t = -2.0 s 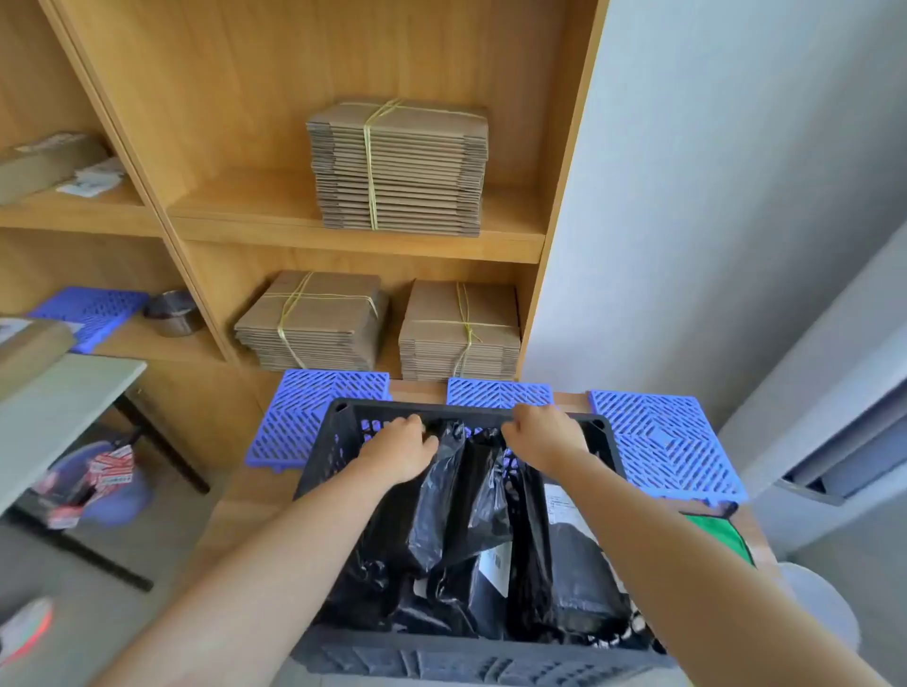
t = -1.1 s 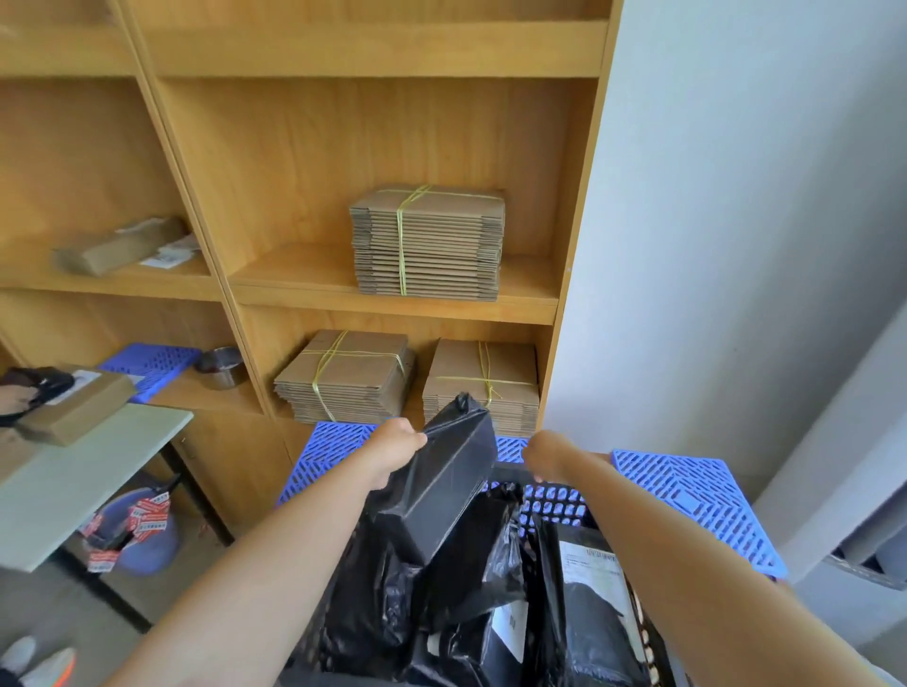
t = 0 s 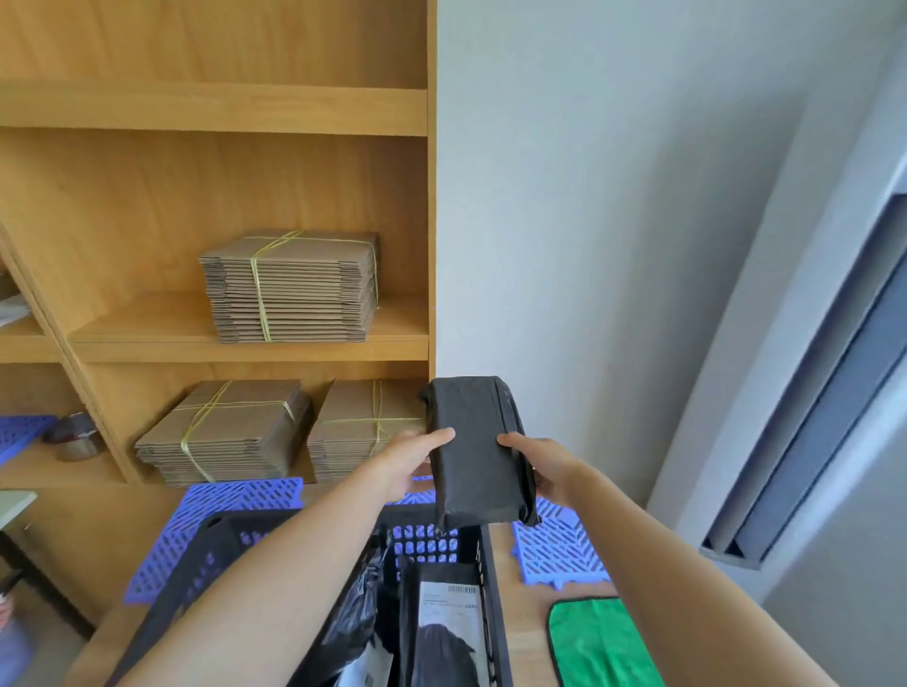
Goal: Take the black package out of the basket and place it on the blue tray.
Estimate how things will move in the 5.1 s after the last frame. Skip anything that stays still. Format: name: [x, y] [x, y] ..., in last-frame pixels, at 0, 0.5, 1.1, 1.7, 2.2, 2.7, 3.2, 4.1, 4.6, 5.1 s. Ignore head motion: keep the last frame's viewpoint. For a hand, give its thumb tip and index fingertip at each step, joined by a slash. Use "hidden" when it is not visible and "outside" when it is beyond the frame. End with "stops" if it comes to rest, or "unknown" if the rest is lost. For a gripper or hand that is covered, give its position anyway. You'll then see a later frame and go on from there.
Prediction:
boxy matte black package: [478, 450] [565, 471] [552, 481] [549, 518] stops
black package with torn label: [448, 633] [448, 633] [448, 633] [448, 633] [448, 633] [448, 633] [448, 633] [448, 633] [448, 633] [446, 658]
left hand: [456, 437]/[455, 445] [542, 453]/[541, 457] [525, 469]/[533, 474] [532, 507]/[538, 510] [531, 503]/[535, 509] [505, 439]/[509, 441] [408, 484]/[413, 490] [389, 607]/[385, 589] [455, 639]/[439, 638] [418, 646]/[401, 653]
right hand: [495, 442]/[498, 454] [591, 465]/[587, 473] [570, 472]/[567, 479] [567, 510]/[564, 516] [583, 510]/[578, 508] [540, 445]/[540, 438] [472, 472]/[476, 475] [473, 581]/[473, 585] [483, 583]/[483, 597] [491, 553]/[493, 567]

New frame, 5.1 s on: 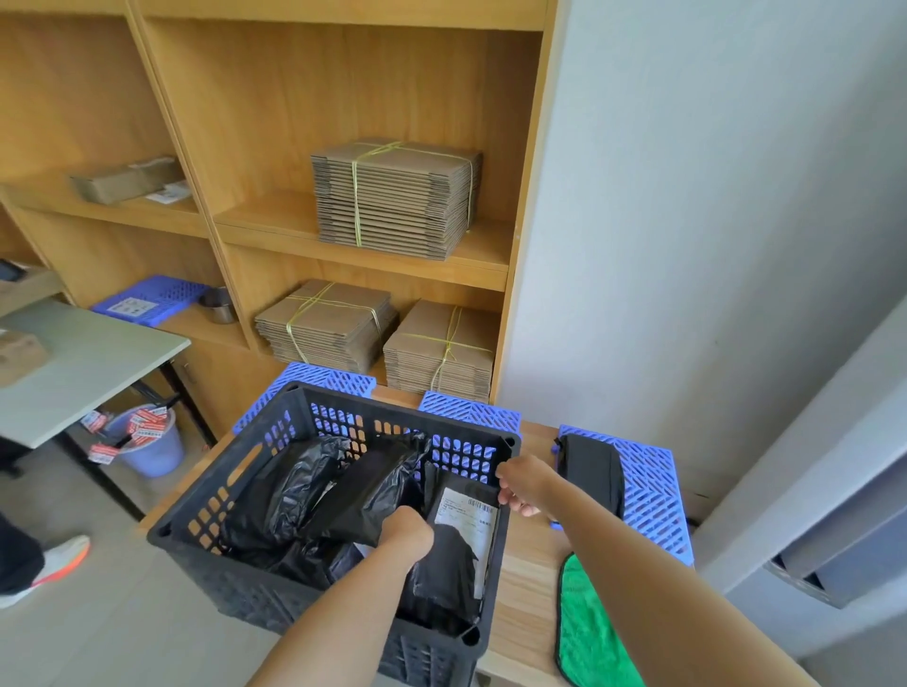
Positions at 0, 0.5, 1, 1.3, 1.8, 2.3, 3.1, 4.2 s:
black package with torn label: [451, 552] [454, 425] [458, 387] [432, 358] [419, 365] [434, 405] [426, 428] [429, 404]
left hand: [425, 532]/[411, 533] [420, 399]/[420, 407] [435, 372]/[432, 373] [399, 346]/[401, 345] [373, 337]/[378, 346] [343, 369]/[325, 384] [337, 373]/[331, 389] [322, 441]/[345, 434]
right hand: [507, 478]/[505, 489] [480, 415]/[489, 425] [469, 388]/[483, 371] [424, 353]/[437, 336] [406, 351]/[416, 339] [425, 394]/[432, 382] [430, 401]/[434, 405] [361, 461]/[403, 469]

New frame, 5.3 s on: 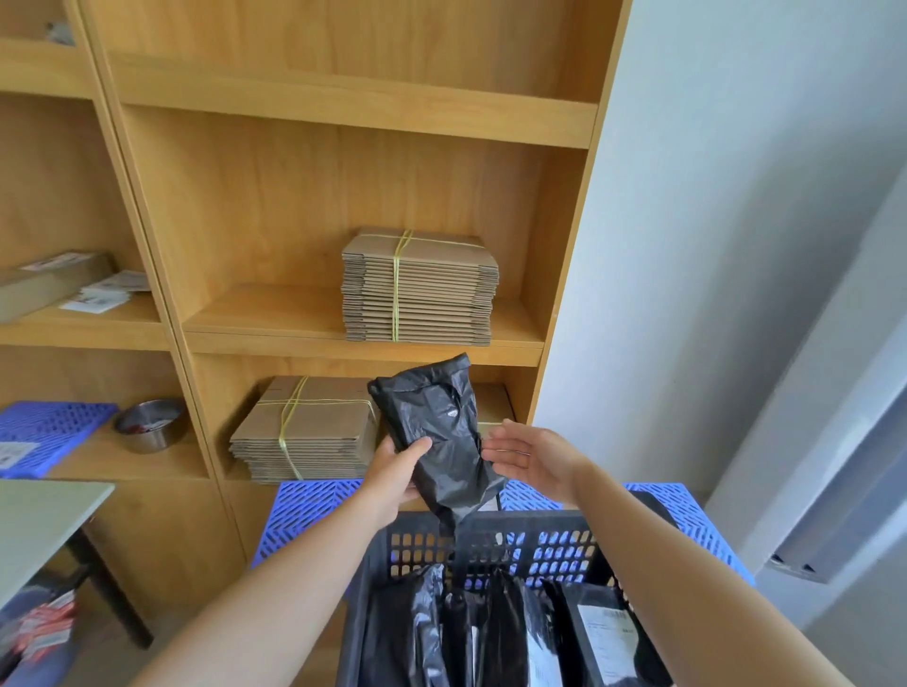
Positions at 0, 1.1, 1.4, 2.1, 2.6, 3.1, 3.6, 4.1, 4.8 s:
crinkled glossy black package: [438, 439] [494, 486] [548, 533] [809, 632] outside [868, 556] [766, 502] [701, 514] [705, 544]
left hand: [430, 438]/[423, 430] [476, 484]/[470, 486] [524, 523]/[523, 524] [787, 623]/[783, 622] outside [862, 544]/[845, 543] [766, 493]/[761, 502] [695, 501]/[675, 504] [675, 533]/[658, 522]
right hand: [502, 427]/[492, 439] [523, 480]/[516, 481] [577, 530]/[569, 531] [874, 650]/[854, 641] outside outside/[906, 557] [796, 498]/[795, 497] [726, 506]/[723, 506] [738, 535]/[733, 538]

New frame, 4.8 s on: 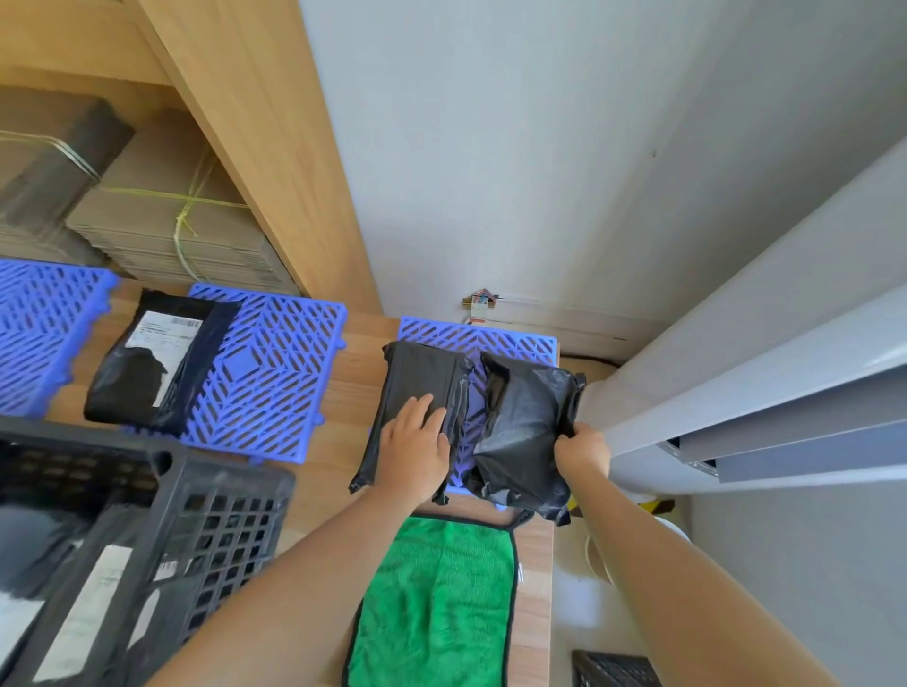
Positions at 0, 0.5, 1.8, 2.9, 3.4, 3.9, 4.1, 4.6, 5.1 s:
crinkled glossy black package: [526, 433] [499, 431] stops
left hand: [440, 430]/[439, 403] [432, 432]/[433, 407] outside/[138, 607] outside outside outside outside outside outside
right hand: [566, 441]/[565, 439] [538, 431]/[534, 432] [307, 670]/[307, 626] outside outside outside outside outside outside

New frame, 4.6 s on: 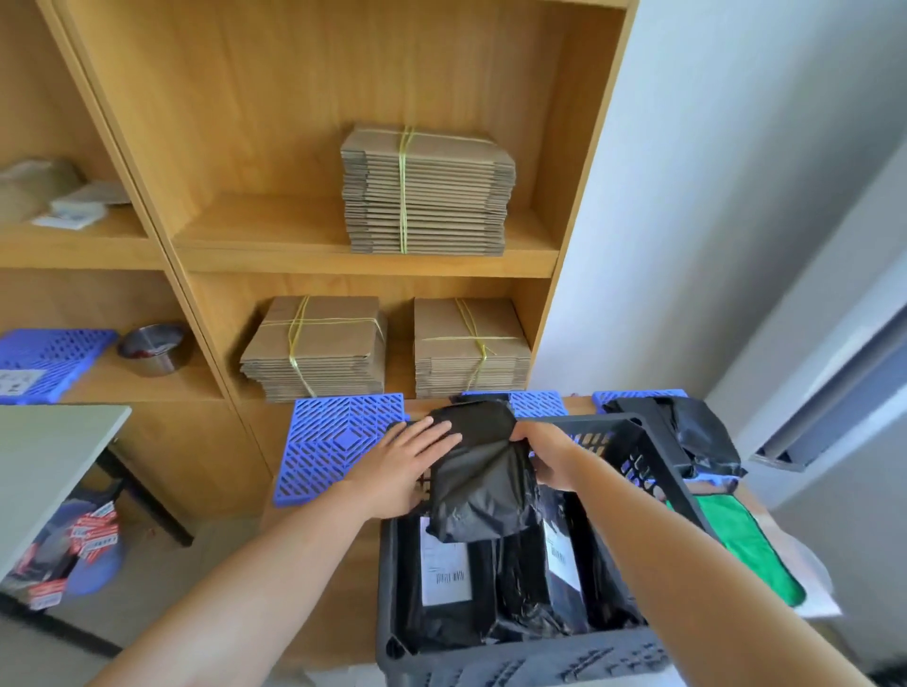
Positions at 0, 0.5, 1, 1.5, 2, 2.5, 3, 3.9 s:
wrinkled glossy black package: [479, 472] [470, 369] [494, 372] [496, 399] [575, 444] [783, 508] outside [825, 433]
left hand: [422, 479]/[454, 430] [466, 357]/[456, 362] [480, 361]/[492, 361] [491, 376]/[471, 390] [568, 422]/[559, 423] [789, 488]/[770, 495] outside [844, 409]/[825, 416]
right hand: [509, 445]/[509, 446] [557, 357]/[542, 380] [482, 349]/[490, 358] [524, 381]/[516, 386] [615, 439]/[604, 443] [863, 520]/[850, 520] outside [886, 417]/[877, 423]

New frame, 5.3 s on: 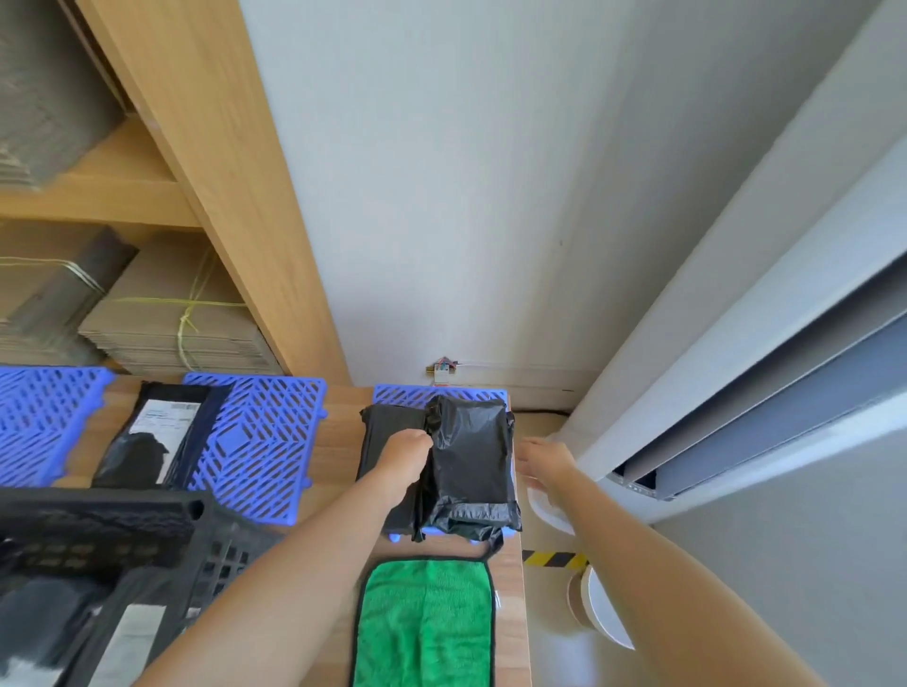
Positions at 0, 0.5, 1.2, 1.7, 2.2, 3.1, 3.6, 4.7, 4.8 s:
black package with barcode label: outside outside outside outside outside outside outside [4, 457] [39, 427]
left hand: [424, 445]/[418, 440] [457, 486]/[462, 485] outside unknown
right hand: [525, 461]/[521, 464] [541, 488]/[538, 472] [351, 630]/[362, 603] outside outside outside outside outside/[37, 434] outside/[68, 409]

